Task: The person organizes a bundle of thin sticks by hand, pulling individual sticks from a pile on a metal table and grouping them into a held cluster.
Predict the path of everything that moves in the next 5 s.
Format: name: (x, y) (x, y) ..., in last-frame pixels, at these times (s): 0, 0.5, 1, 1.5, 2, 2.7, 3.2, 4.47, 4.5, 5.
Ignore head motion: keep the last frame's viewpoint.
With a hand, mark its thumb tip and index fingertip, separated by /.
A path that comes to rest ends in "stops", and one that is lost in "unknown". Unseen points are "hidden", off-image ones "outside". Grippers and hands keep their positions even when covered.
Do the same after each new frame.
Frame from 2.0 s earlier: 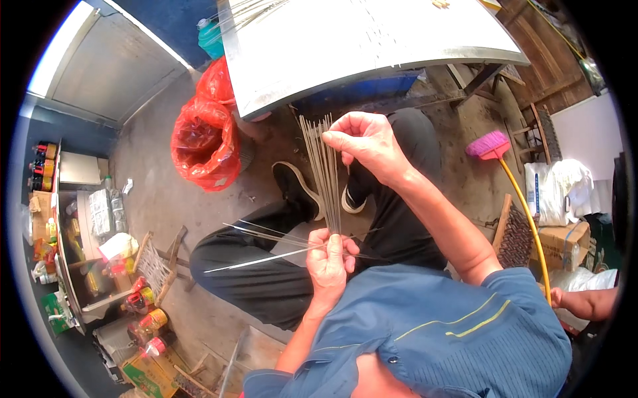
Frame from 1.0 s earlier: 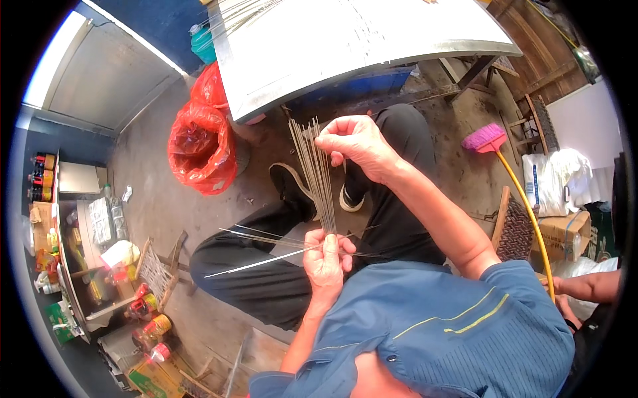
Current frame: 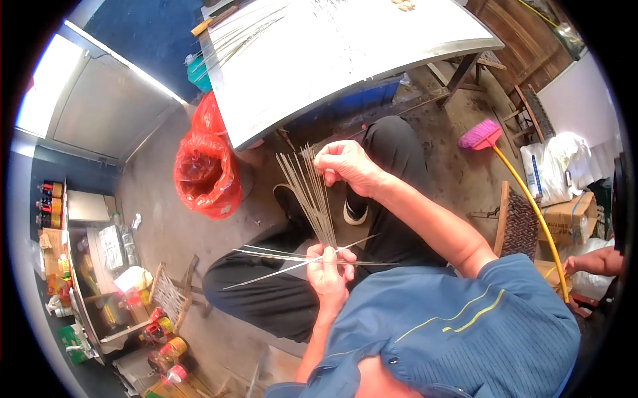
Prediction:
bundle of thin metal sticks: (315, 209) (318, 209) (311, 210) (299, 210) (299, 203) (315, 204) (317, 204) (321, 208) stops
pair of thin metal sticks: hidden hidden (341, 169) (307, 164) (287, 266) hidden hidden hidden hidden hidden
right hand: (317, 162)/(319, 166) (319, 156)/(322, 160) (353, 96)/(356, 98) (380, 96)/(380, 91) (345, 217)/(345, 217) (314, 162)/(315, 161) (317, 164)/(316, 159) (317, 158)/(319, 160) (317, 158)/(319, 160) (327, 106)/(331, 105)

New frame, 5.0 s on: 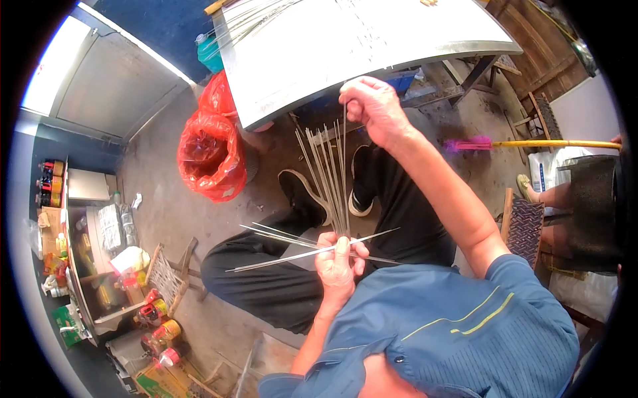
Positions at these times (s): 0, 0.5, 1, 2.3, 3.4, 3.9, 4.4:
bundle of thin metal sticks: (333, 195) (311, 196) (312, 189) (336, 193) (310, 197) (310, 194) (323, 192)
thin metal stick: (345, 164) (351, 91) (298, 258) hidden hidden hidden hidden
thin metal stick: hidden hidden hidden hidden (390, 145) (307, 223) (298, 251)
left hand: (343, 237)/(344, 237) (331, 234)/(334, 235) (333, 231)/(336, 231) (342, 236)/(344, 237) (328, 234)/(332, 235) (329, 231)/(333, 230) (337, 231)/(338, 231)
right hand: (345, 92)/(349, 91) (445, 71)/(440, 71) (353, 203)/(349, 206) (340, 129)/(337, 133) (419, 65)/(417, 67) (344, 177)/(344, 180) (366, 223)/(366, 221)

